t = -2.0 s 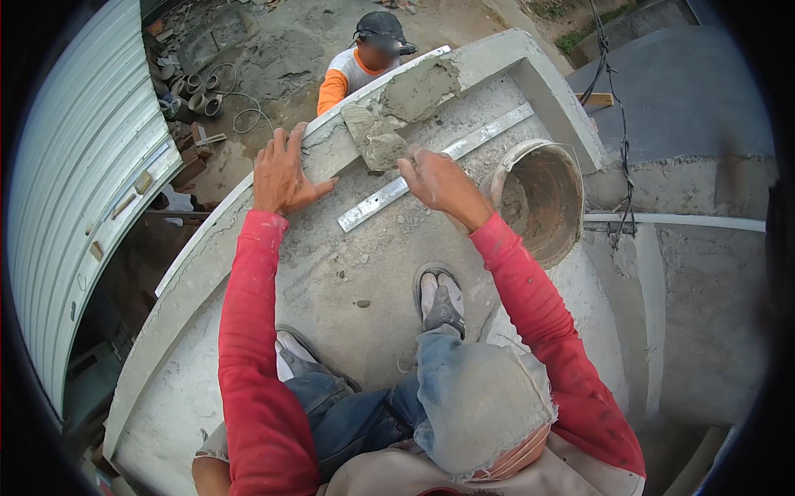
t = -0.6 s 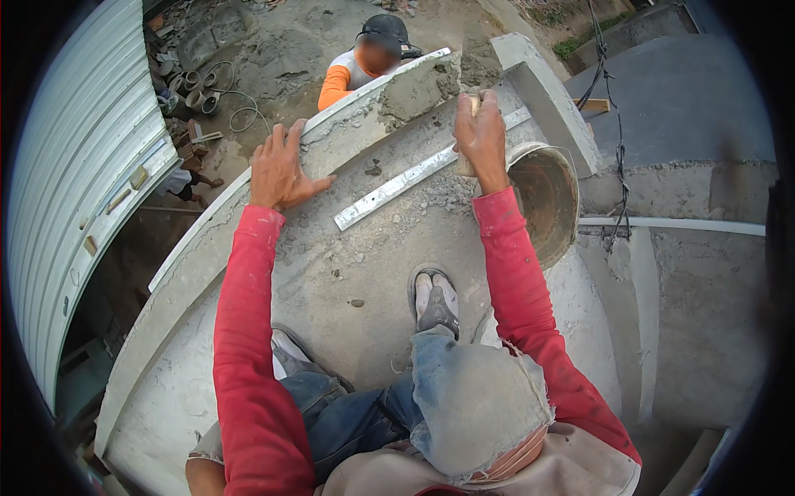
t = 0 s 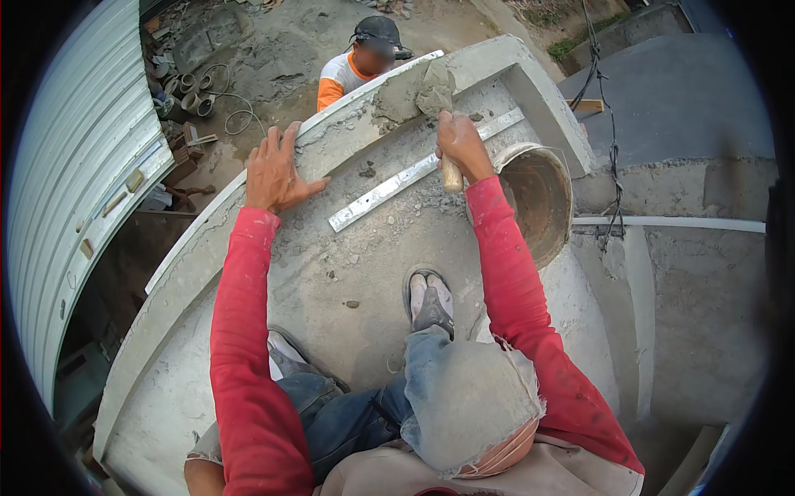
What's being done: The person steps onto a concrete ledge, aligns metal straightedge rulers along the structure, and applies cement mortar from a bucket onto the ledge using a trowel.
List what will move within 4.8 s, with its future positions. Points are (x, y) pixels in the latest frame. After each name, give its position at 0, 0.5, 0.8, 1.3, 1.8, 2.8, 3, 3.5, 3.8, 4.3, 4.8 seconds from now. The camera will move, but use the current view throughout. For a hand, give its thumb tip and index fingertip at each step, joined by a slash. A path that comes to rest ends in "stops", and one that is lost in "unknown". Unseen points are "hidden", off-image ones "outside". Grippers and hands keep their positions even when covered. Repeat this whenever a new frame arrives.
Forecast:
steel trowel with wooden handle: (439, 107) (453, 95) (406, 132) (390, 145) (387, 148) (517, 234) (525, 238) (449, 129) (396, 145) (402, 131) (358, 170)
right hand: (438, 113)/(439, 133) (454, 103)/(454, 125) (419, 134)/(431, 143) (405, 149)/(413, 164) (399, 154)/(411, 170) (530, 242)/(536, 243) (551, 250)/(548, 262) (446, 171)/(458, 158) (408, 157)/(421, 161) (410, 147)/(423, 148) (384, 173)/(400, 185)

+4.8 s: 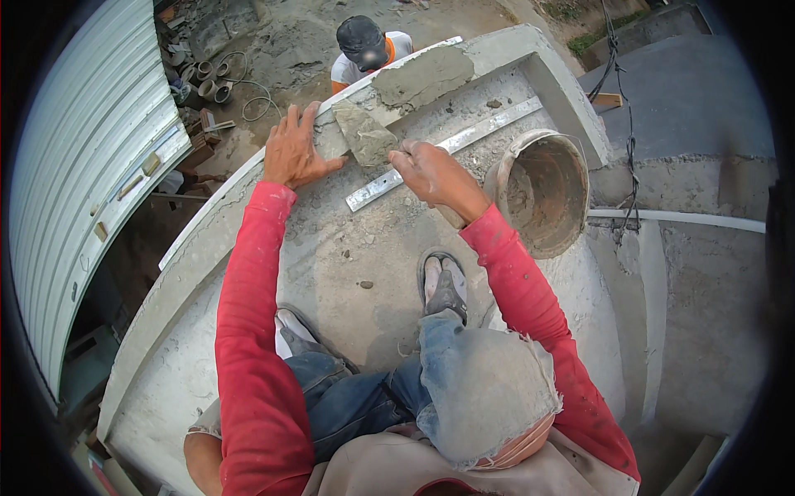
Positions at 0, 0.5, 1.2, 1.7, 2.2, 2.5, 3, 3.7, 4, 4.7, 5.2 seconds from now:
steel trowel with wooden handle: (379, 149) (562, 197) (543, 224) (516, 171) (423, 123) (379, 152) (407, 123) (394, 131) (486, 59) (399, 110) (474, 78)
left hand: (340, 160)/(315, 103) (323, 122)/(314, 103) (314, 115)/(315, 106) (309, 118)/(307, 113) (314, 114)/(311, 109) (310, 116)/(308, 113) (313, 113)/(311, 110) (311, 115)/(310, 111) (315, 115)/(313, 110) (308, 114)/(306, 110) (307, 115)/(306, 110)
right hand: (405, 152)/(420, 165) (575, 220)/(581, 210) (557, 230)/(559, 239) (542, 210)/(529, 204) (438, 139)/(439, 156) (393, 163)/(406, 164) (423, 130)/(429, 150) (410, 134)/(422, 146) (487, 68)/(499, 70) (420, 126)/(432, 117) (479, 92)/(488, 104)

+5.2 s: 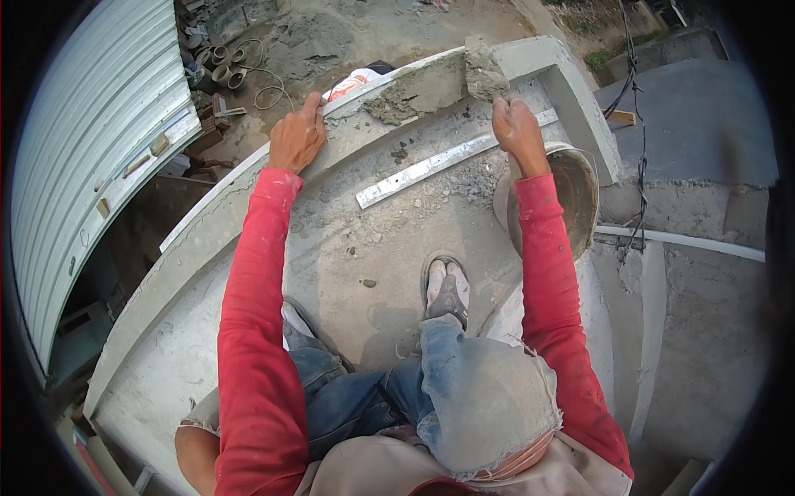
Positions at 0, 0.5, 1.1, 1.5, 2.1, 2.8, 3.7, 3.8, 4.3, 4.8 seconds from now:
steel trowel with wooden handle: (489, 84) (421, 115) (450, 99) (452, 103) (452, 122) (418, 144) (389, 144) (372, 155) (474, 83) (481, 85)
right hand: (493, 98)/(501, 111) (444, 119)/(453, 127) (458, 106)/(460, 123) (456, 115)/(457, 139) (450, 141)/(443, 154) (411, 164)/(404, 174) (403, 163)/(411, 171) (391, 166)/(405, 167) (474, 94)/(481, 115) (478, 97)/(484, 121)

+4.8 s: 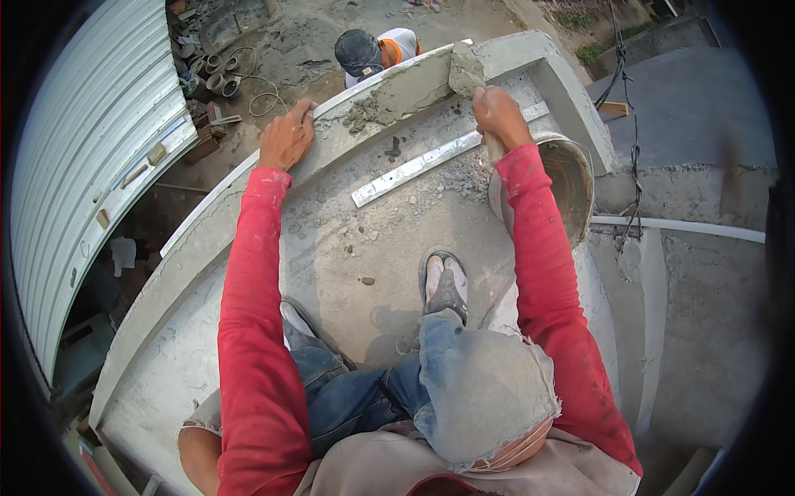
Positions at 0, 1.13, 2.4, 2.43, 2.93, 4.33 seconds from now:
steel trowel with wooden handle: (470, 81) (381, 157) (371, 163) (387, 146) (380, 141) (575, 205)
left hand: (309, 113)/(310, 110) (299, 117)/(301, 111) (300, 116)/(301, 112) (300, 116)/(301, 111) (301, 116)/(303, 111) (294, 101)/(290, 99)
right hand: (467, 92)/(475, 116) (410, 154)/(421, 164) (391, 177)/(401, 185) (407, 161)/(416, 171) (401, 147)/(412, 152) (586, 229)/(592, 226)

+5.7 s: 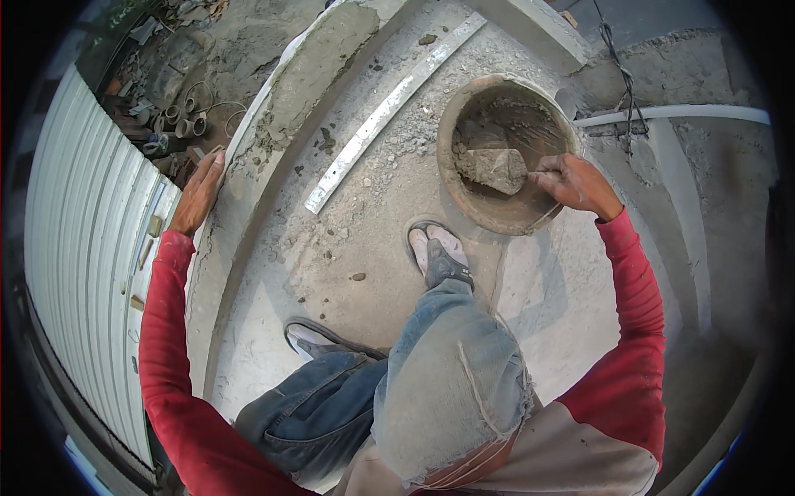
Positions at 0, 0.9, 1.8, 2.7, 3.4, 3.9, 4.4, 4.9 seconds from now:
steel trowel with wooden handle: (509, 172) (324, 130) (289, 157) (305, 136) (331, 215) (300, 129) (322, 100) (297, 143)
left hand: (218, 158)/(220, 153) (211, 144)/(242, 144) (212, 146)/(244, 151) (256, 189)/(228, 163) (274, 207)/(233, 154) stops
right hand: (539, 181)/(545, 177) (344, 161)/(364, 149) (307, 167)/(325, 155) (322, 145)/(341, 140) (346, 226)/(366, 223) (313, 148)/(331, 132) (333, 112)/(356, 120) (314, 144)/(336, 132)

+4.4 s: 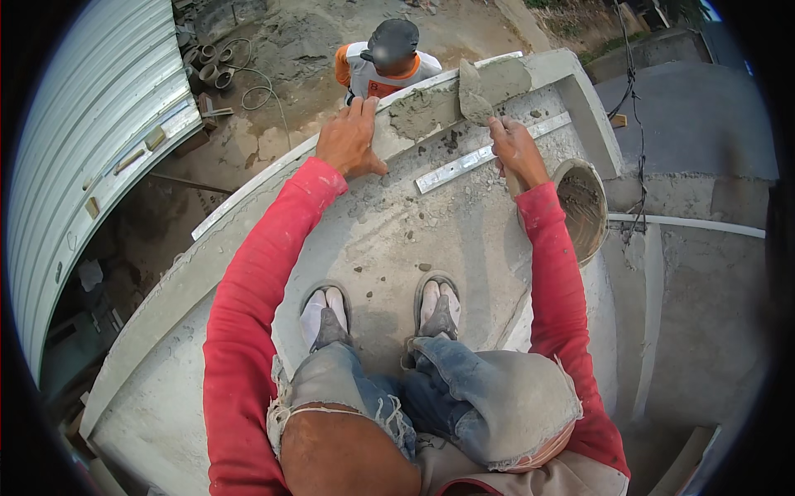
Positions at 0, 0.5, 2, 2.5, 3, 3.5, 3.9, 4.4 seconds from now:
steel trowel with wooden handle: (479, 109) (447, 127) (563, 218) (578, 231) (464, 145) (428, 141) (443, 154) (433, 125)
left hand: (378, 168)/(372, 101) (377, 171)/(371, 101) (359, 164)/(365, 97) (369, 166)/(366, 95) (376, 166)/(362, 106) (379, 166)/(363, 106) (380, 167)/(362, 107) (378, 113)/(356, 106)
right hand: (488, 123)/(491, 138) (470, 136)/(479, 138) (566, 228)/(571, 227) (594, 249)/(590, 261) (483, 190)/(489, 177) (441, 160)/(454, 162) (458, 178)/(470, 175) (456, 150)/(465, 136)

